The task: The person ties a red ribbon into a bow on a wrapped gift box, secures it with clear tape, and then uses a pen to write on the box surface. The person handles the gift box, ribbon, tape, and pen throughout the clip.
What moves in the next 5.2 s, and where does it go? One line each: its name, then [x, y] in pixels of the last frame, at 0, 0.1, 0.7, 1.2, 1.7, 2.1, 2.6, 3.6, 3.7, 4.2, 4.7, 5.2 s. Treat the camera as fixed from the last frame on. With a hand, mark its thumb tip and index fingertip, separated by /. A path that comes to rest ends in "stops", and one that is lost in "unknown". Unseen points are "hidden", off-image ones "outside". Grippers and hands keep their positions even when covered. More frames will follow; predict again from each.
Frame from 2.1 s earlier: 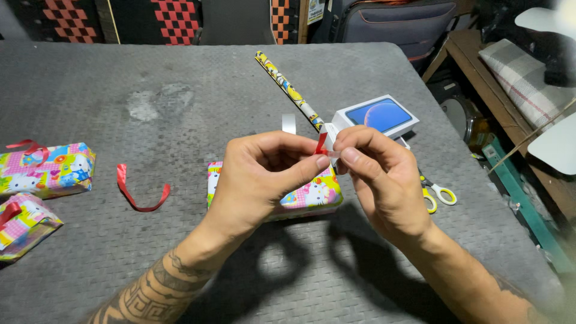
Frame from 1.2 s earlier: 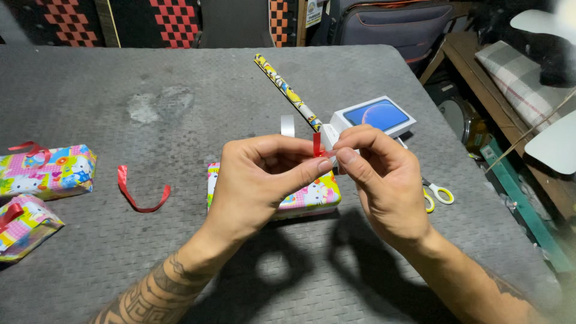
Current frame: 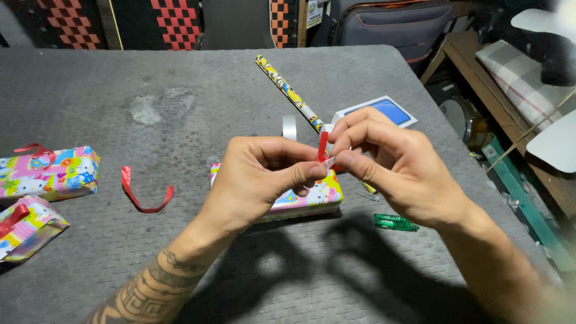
small red ribbon bow: [323, 153] [325, 161] [323, 153] [323, 152] [321, 155] [321, 150] [322, 155] [324, 146] [324, 146] [321, 143] [328, 148] [329, 142]
left hand: [318, 168]/[324, 161] [315, 170]/[322, 164] [311, 162]/[322, 164] [313, 164]/[321, 165] [309, 156]/[319, 158] [317, 166]/[322, 158] [306, 154]/[318, 155] [323, 160]/[328, 152] [322, 160]/[328, 153] [320, 156]/[324, 152] [325, 164]/[328, 154] [320, 155]/[325, 147]
right hand: [346, 161]/[338, 159] [349, 157]/[340, 157] [335, 168]/[332, 161] [333, 167]/[334, 155] [329, 163]/[334, 150] [329, 161]/[338, 126] [352, 162]/[344, 149] [343, 160]/[341, 148] [342, 159]/[340, 149] [340, 157]/[338, 146] [339, 159]/[339, 145] [339, 158]/[340, 150]

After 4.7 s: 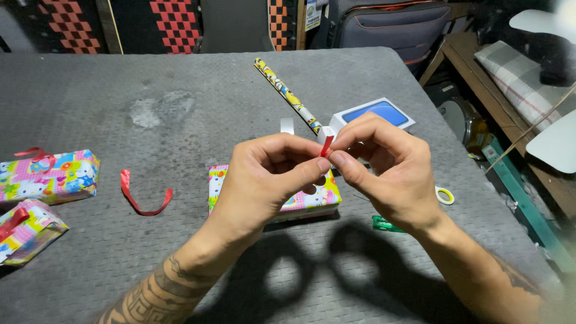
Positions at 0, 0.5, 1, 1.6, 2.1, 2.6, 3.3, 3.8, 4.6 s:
small red ribbon bow: [326, 149] [327, 143] [326, 151] [325, 145] [332, 143] [330, 150] [328, 165] [330, 155] [332, 165]
left hand: [323, 165]/[327, 156] [319, 157]/[324, 149] [316, 156]/[321, 154] [317, 151]/[321, 149] [322, 156]/[323, 149] [313, 150]/[323, 154] [332, 149]/[328, 167] [322, 164]/[326, 154] [323, 167]/[336, 152]
right hand: [337, 160]/[337, 147] [337, 160]/[338, 151] [350, 138]/[336, 139] [340, 159]/[335, 150] [339, 159]/[338, 148] [337, 162]/[336, 154] [333, 170]/[337, 165] [335, 173]/[335, 175] [343, 171]/[338, 170]

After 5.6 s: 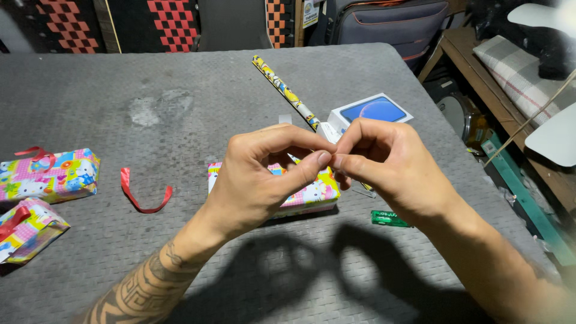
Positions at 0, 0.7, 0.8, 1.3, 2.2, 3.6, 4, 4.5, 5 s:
left hand: [322, 158]/[329, 151] [313, 148]/[325, 144] [315, 152]/[326, 144] [316, 157]/[323, 149] [325, 151]/[323, 150] [322, 156]/[322, 150] [319, 157]/[321, 153] [319, 158]/[321, 148] [321, 158]/[322, 142]

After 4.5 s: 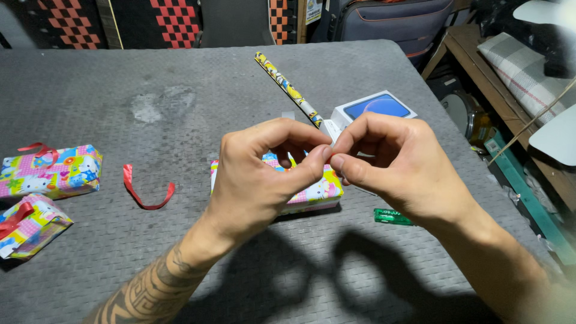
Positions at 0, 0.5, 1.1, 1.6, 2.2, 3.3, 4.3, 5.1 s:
small red ribbon bow: hidden hidden [327, 148] [320, 132] [334, 125] [284, 159] [270, 173] [288, 168]
left hand: [324, 153]/[326, 143] [326, 154]/[328, 137] [323, 151]/[320, 132] [316, 136]/[306, 121] [323, 147]/[331, 132] [274, 161]/[277, 159] [254, 184]/[255, 164] [279, 173]/[282, 154]
right hand: [339, 162]/[338, 154] [341, 158]/[341, 151] [343, 153]/[339, 146] [341, 160]/[339, 144] [343, 140]/[332, 134] [297, 167]/[295, 173] [327, 162]/[324, 161] [303, 167]/[299, 172]

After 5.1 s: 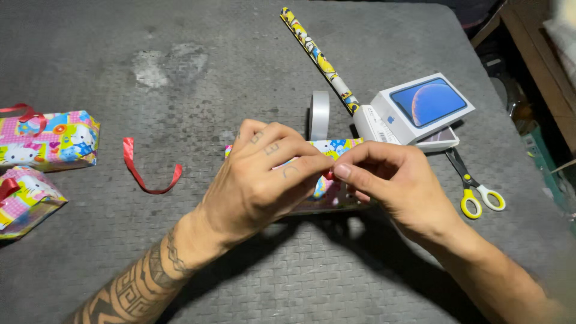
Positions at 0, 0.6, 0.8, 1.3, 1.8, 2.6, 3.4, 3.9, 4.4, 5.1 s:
small red ribbon bow: [328, 174] [325, 163] [327, 162] [329, 164] [330, 150] [315, 150] [310, 170] [303, 166] [299, 164] [295, 160]
left hand: [317, 179]/[328, 161] [316, 171]/[312, 141] [317, 176]/[317, 152] [305, 158]/[317, 147] [301, 148]/[307, 135] [303, 147]/[305, 144] [300, 168]/[297, 159] [296, 157]/[291, 153] [295, 158]/[286, 155] [296, 160]/[283, 147]
right hand: [342, 171]/[336, 174] [336, 163]/[336, 155] [339, 163]/[337, 150] [334, 177]/[324, 147] [332, 165]/[330, 148] [331, 160]/[325, 155] [322, 163]/[317, 156] [312, 159]/[310, 149] [307, 159]/[308, 152] [304, 158]/[306, 146]

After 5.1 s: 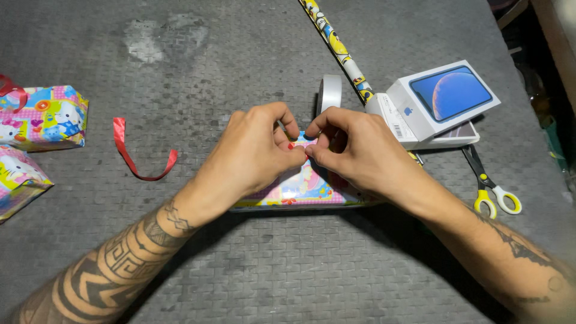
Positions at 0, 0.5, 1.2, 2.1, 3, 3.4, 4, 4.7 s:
small red ribbon bow: [301, 151] [304, 152] [309, 152] [298, 152] [305, 154] [306, 154] [315, 136] [381, 58]
Hello Kitty wrapped gift box: [304, 171] [304, 171] [304, 171] [304, 171] [304, 171] [304, 171] [312, 147] [356, 74]
left hand: [303, 152]/[289, 137] [286, 136]/[281, 134] [305, 159]/[301, 150] [285, 158]/[285, 141] [298, 165]/[298, 146] [268, 229]/[288, 123] [251, 192]/[276, 87] [277, 129]/outside
right hand: [311, 149]/[314, 136] [346, 133]/[345, 127] [351, 144]/[351, 136] [326, 185]/[308, 157] [358, 156]/[356, 135] [344, 207]/[350, 129] [367, 196]/[375, 104] [425, 151]/[503, 14]

